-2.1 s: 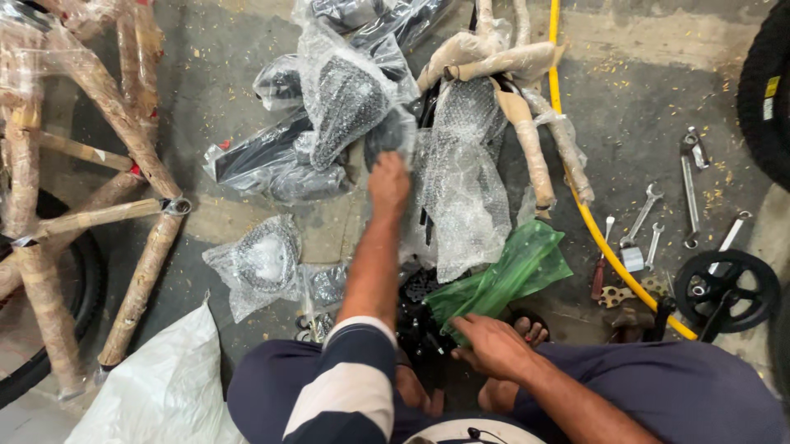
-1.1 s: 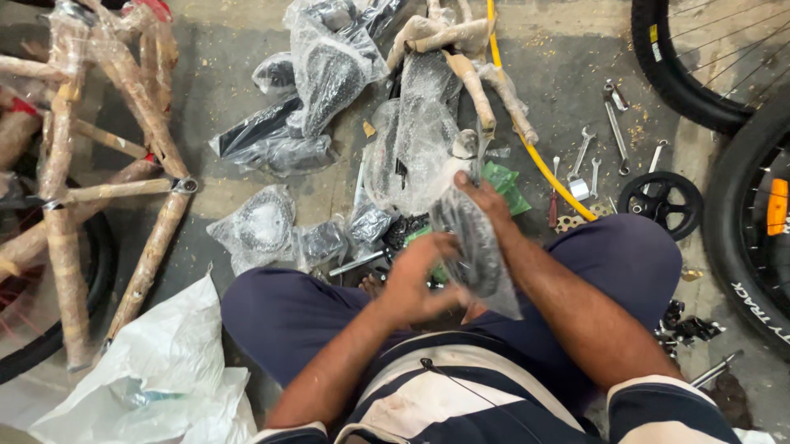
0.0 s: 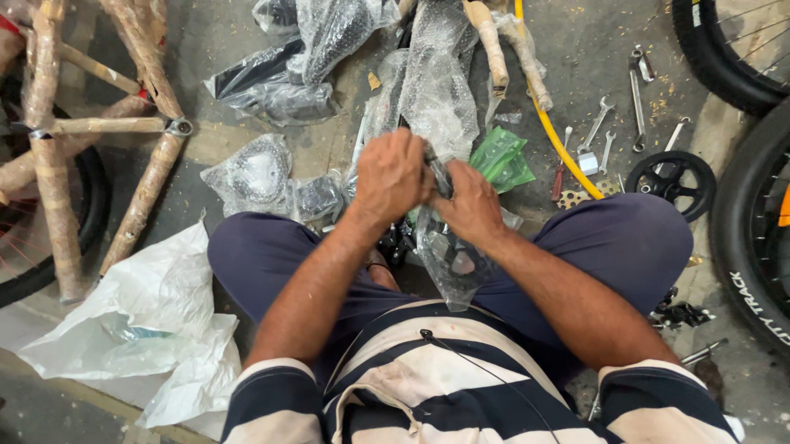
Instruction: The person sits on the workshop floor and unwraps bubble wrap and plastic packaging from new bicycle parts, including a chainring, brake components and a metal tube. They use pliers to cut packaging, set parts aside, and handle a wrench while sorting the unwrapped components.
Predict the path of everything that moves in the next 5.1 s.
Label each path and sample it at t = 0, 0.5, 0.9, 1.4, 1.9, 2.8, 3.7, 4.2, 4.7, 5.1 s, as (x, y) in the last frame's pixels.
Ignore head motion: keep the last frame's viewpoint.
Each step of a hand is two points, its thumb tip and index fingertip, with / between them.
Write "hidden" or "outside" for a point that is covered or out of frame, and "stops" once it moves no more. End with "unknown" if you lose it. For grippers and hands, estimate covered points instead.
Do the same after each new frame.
black chainring with crank arm: (449, 234) (463, 236) (465, 228) (460, 218) (450, 235) (423, 204) (411, 205) (401, 196) (416, 219) (439, 215)
clear plastic bag: (452, 247) (469, 248) (472, 238) (467, 232) (453, 243) (423, 204) (408, 195) (402, 199) (421, 196) (441, 203)
left hand: (424, 166)/(411, 151) (372, 139)/(363, 142) (250, 195)/(256, 194) (80, 348)/(89, 351) (162, 245)/(151, 242) (403, 170)/(393, 168) (406, 185)/(394, 189) (390, 180)/(383, 184) (407, 199)/(402, 196) (427, 221)/(424, 216)
right hand: (429, 194)/(447, 177) (415, 205)/(435, 184) (433, 200)/(450, 180) (428, 204)/(452, 194) (436, 188)/(443, 186) (432, 186)/(428, 187) (423, 199)/(420, 177) (427, 201)/(428, 196) (423, 223)/(417, 221) (431, 224)/(420, 208)

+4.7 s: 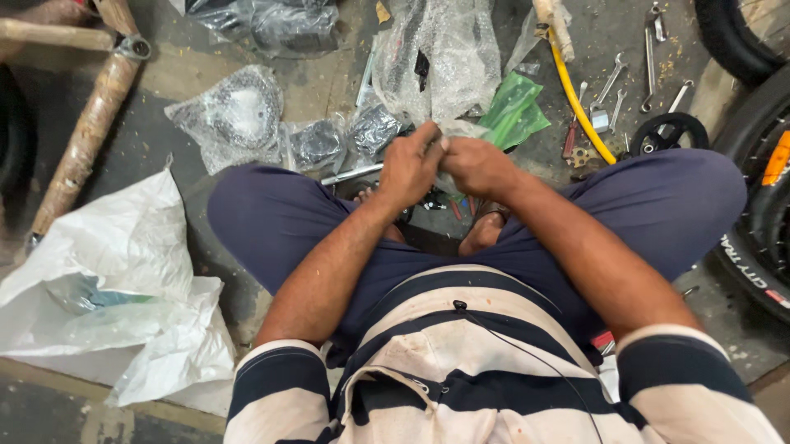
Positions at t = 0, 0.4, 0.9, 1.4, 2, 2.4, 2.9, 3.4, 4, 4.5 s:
black chainring with crank arm: (447, 166) (465, 165) (451, 133) (517, 72) (589, 43) (550, 57) (580, 80) (767, 97) (678, 139) (631, 128)
clear plastic bag: (454, 142) (468, 152) (495, 132) (383, 91) (534, 200) (533, 203) (547, 225) (504, 205) (467, 175) (521, 112)
left hand: (444, 143)/(437, 140) (467, 168)/(462, 162) (405, 84)/(401, 78) (306, 81)/(280, 64) (531, 165)/(540, 148) (526, 174)/(531, 164) (518, 230)/(523, 216) (432, 169)/(435, 166) (384, 149)/(385, 150) (384, 86)/(389, 79)
right hand: (451, 172)/(443, 170) (445, 177)/(433, 159) (496, 185)/(491, 155) (534, 140)/(521, 137) (555, 115)/(538, 106) (538, 127)/(515, 116) (541, 117)/(540, 121) (722, 112)/(777, 72) (656, 166)/(708, 139) (692, 128)/(736, 46)

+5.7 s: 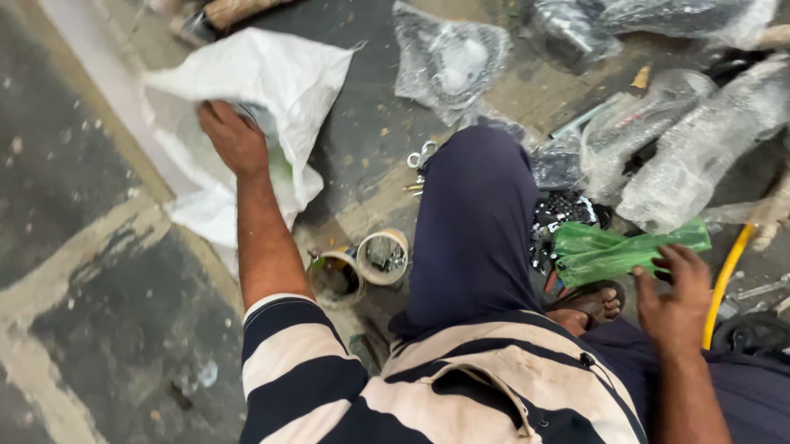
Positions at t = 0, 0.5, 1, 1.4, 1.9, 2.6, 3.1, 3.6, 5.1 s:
clear plastic bag: (251, 117) (217, 115) (233, 133) hidden hidden (234, 96) stops
bubble-wrapped bicycle saddle: (449, 62) (449, 62) (449, 62) (449, 62) (449, 62) (449, 67) (485, 41) (534, 212) (535, 215)
white woven sack: (253, 111) (253, 106) (251, 117) (233, 89) (233, 80) (235, 100) stops
left hand: (222, 97)/(203, 86) (267, 85)/(257, 63) (273, 173)/(255, 139) (214, 97)/(202, 95) (210, 90)/(201, 85) (444, 60)/(424, 42) (458, 31)/outside (543, 255)/(580, 152) (546, 256)/(547, 230)
right hand: (636, 270)/(659, 251) (596, 288)/(608, 259) (586, 281)/(596, 250) (581, 297)/(594, 266) (572, 295)/(580, 269) (570, 292)/(580, 273) (598, 259)/(610, 234) (563, 223)/(586, 185) (557, 250)/(561, 236)

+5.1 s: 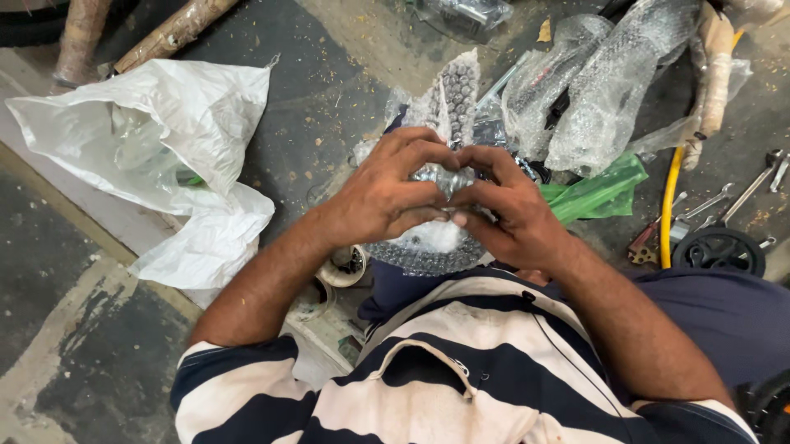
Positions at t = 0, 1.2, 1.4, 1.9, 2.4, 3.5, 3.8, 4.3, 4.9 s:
bubble-wrapped bicycle saddle: (430, 191) (431, 186) (428, 179) (410, 180) (369, 202) (446, 156) (439, 151) (437, 157) (433, 162)
chrome seat post tube: (501, 81) (501, 81) (501, 81) (501, 81) (507, 78) (586, 128) (575, 101) (554, 132) (508, 112)
left hand: (445, 227)/(440, 203) (418, 214)/(399, 186) (443, 230)/(398, 182) (419, 221)/(379, 171) (386, 238)/(340, 207) (493, 170)/(480, 105) (488, 166)/(468, 104) (481, 166)/(470, 108) (484, 164)/(475, 104)
right hand: (455, 218)/(454, 205) (447, 255)/(460, 221) (448, 264)/(457, 234) (508, 166)/(513, 153) (480, 102)/(478, 100) (553, 142)/(637, 81) (540, 126)/(607, 76) (519, 138)/(575, 94) (464, 132)/(491, 100)

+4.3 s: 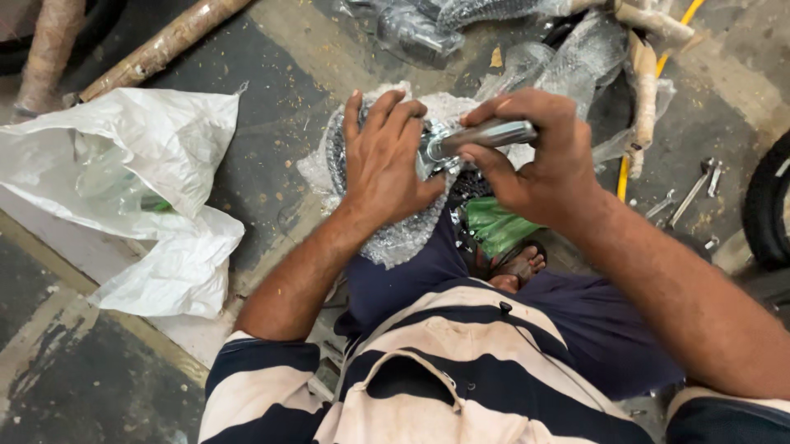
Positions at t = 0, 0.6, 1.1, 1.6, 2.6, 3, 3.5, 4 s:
bubble-wrapped bicycle saddle: (395, 170) (392, 175) (404, 171) (408, 178) (413, 183) (424, 175) (403, 168) (339, 128)
chrome seat post tube: (484, 137) (447, 123) (481, 148) (491, 150) (490, 147) (481, 72) (346, 70) (268, 73)
left hand: (437, 177)/(422, 123) (440, 175)/(427, 120) (424, 192)/(422, 130) (458, 204)/(430, 145) (472, 184)/(433, 122) (463, 124)/(464, 112) (375, 130)/(380, 120) (307, 44)/(320, 43)
right hand: (460, 146)/(500, 104) (406, 140)/(434, 113) (511, 148)/(519, 142) (506, 171)/(521, 145) (456, 101)/(491, 91) (510, 24)/(493, 28) (692, 237)/(698, 236) (551, 332)/(556, 334)

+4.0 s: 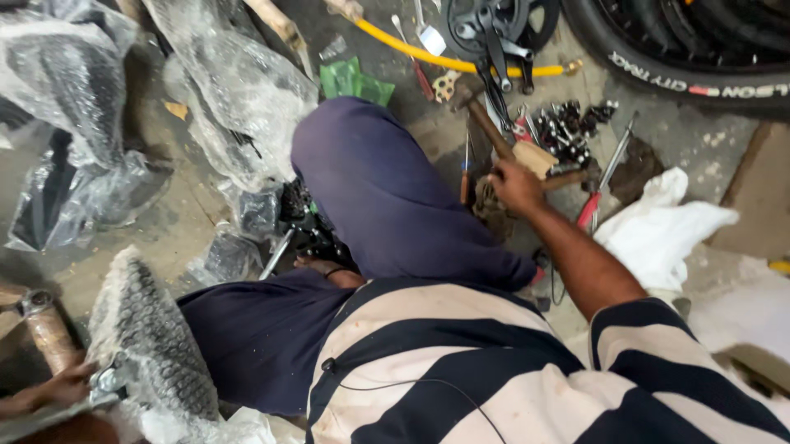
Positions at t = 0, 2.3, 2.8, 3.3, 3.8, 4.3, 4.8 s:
bubble-wrapped bicycle saddle: (148, 339) (149, 375) (152, 375) (167, 367) (150, 372) (144, 371) (164, 331)
chrome seat post tube: (43, 417) outside outside (19, 276) outside (2, 324) (10, 334)
long steel ring wrench: hidden hidden (199, 201) (32, 176) (249, 92) (291, 181) (200, 239)
left hand: (23, 375)/(38, 348) (4, 355)/(72, 323) (56, 335)/(59, 312) (93, 306)/(63, 297) (68, 327)/(40, 308) (78, 329)/(58, 312) (78, 319)/(89, 312)

